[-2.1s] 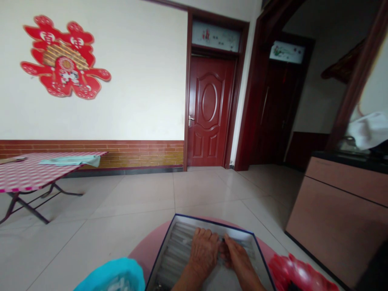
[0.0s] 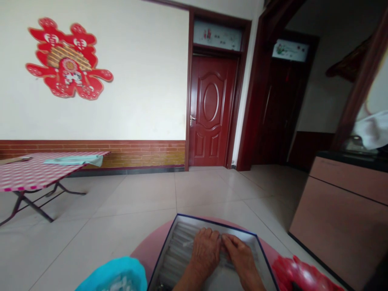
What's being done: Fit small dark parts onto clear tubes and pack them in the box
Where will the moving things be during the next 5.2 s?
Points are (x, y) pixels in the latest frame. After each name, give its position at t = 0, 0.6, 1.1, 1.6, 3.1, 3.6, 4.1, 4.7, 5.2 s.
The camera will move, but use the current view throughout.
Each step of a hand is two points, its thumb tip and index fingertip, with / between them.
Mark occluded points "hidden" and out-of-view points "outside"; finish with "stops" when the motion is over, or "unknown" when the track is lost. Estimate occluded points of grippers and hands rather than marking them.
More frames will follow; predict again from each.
clear tube with dark tip: (218, 237) (223, 237) (216, 241) hidden (224, 234) (227, 236) (212, 231) (211, 239) (220, 233)
left hand: (218, 238)/(219, 241) (217, 240)/(218, 241) (195, 227)/(199, 225) (201, 229)/(204, 224) (223, 232)/(227, 248) (223, 246)/(225, 257) unknown
right hand: (223, 235)/(220, 237) (230, 237)/(228, 227) (224, 248)/(218, 246) (197, 285)/(193, 290) (227, 223)/(219, 223) (231, 224)/(229, 222) (215, 237)/(211, 231) (211, 241)/(207, 237) (218, 237)/(216, 226)

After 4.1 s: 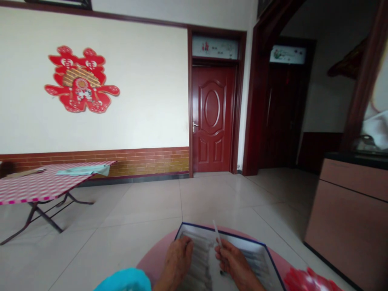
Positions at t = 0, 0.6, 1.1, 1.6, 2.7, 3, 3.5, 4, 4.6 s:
clear tube with dark tip: (218, 240) (217, 249) (227, 243) hidden hidden hidden hidden hidden hidden
clear tube with dark tip: hidden hidden hidden hidden hidden hidden (230, 235) (221, 239) (220, 241)
right hand: (221, 247)/(217, 240) (217, 251)/(213, 247) (225, 247)/(223, 235) (233, 245)/(228, 237) (235, 261)/(230, 259) (234, 250)/(229, 242) (231, 236)/(234, 228) (226, 237)/(223, 248) (225, 239)/(221, 241)

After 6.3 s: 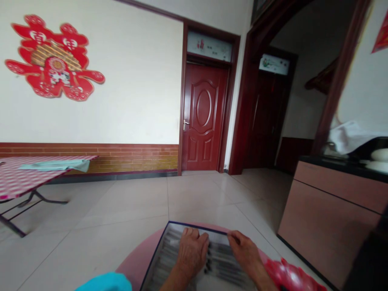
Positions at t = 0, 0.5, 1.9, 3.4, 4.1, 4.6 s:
clear tube with dark tip: (206, 237) (206, 240) (217, 234) (214, 234) stops
left hand: (206, 240)/(207, 239) (207, 242)/(207, 243) (205, 240)/(210, 234) (214, 233)/(216, 242) (169, 277)/(177, 283) (179, 276)/(178, 285)
right hand: (231, 235)/(228, 237) (263, 258)/(260, 258) (212, 233)/(211, 230) (196, 251)/(193, 244) (211, 236)/(212, 234) (211, 235)/(210, 233)

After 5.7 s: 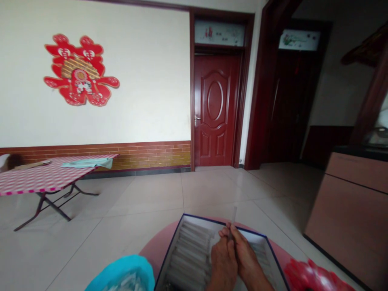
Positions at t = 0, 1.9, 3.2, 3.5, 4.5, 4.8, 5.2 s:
clear tube with dark tip: (232, 224) (235, 241) (223, 244) (222, 247) hidden hidden hidden
right hand: (231, 225)/(227, 226) (233, 232)/(226, 238) (223, 242)/(220, 236) (218, 244)/(216, 239) (236, 266)/(233, 263) (229, 269)/(222, 265) (228, 260)/(221, 258)

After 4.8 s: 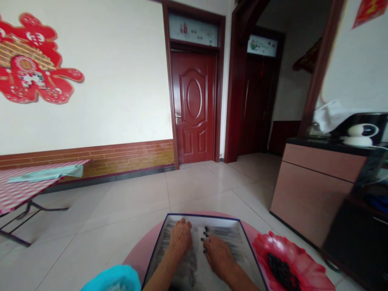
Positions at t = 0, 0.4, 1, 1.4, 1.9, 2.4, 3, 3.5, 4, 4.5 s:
left hand: (186, 230)/(190, 231) (195, 245)/(193, 235) (217, 238)/(217, 229) (212, 228)/(216, 225) (212, 229)/(212, 231) (211, 232)/(211, 234) stops
right hand: (210, 254)/(204, 253) (209, 247)/(204, 247) (216, 227)/(213, 221) (219, 224)/(219, 221) (216, 225)/(214, 232) (218, 228)/(213, 235) (216, 227)/(212, 226) (216, 227)/(212, 230) (216, 227)/(213, 234) (216, 228)/(213, 234)

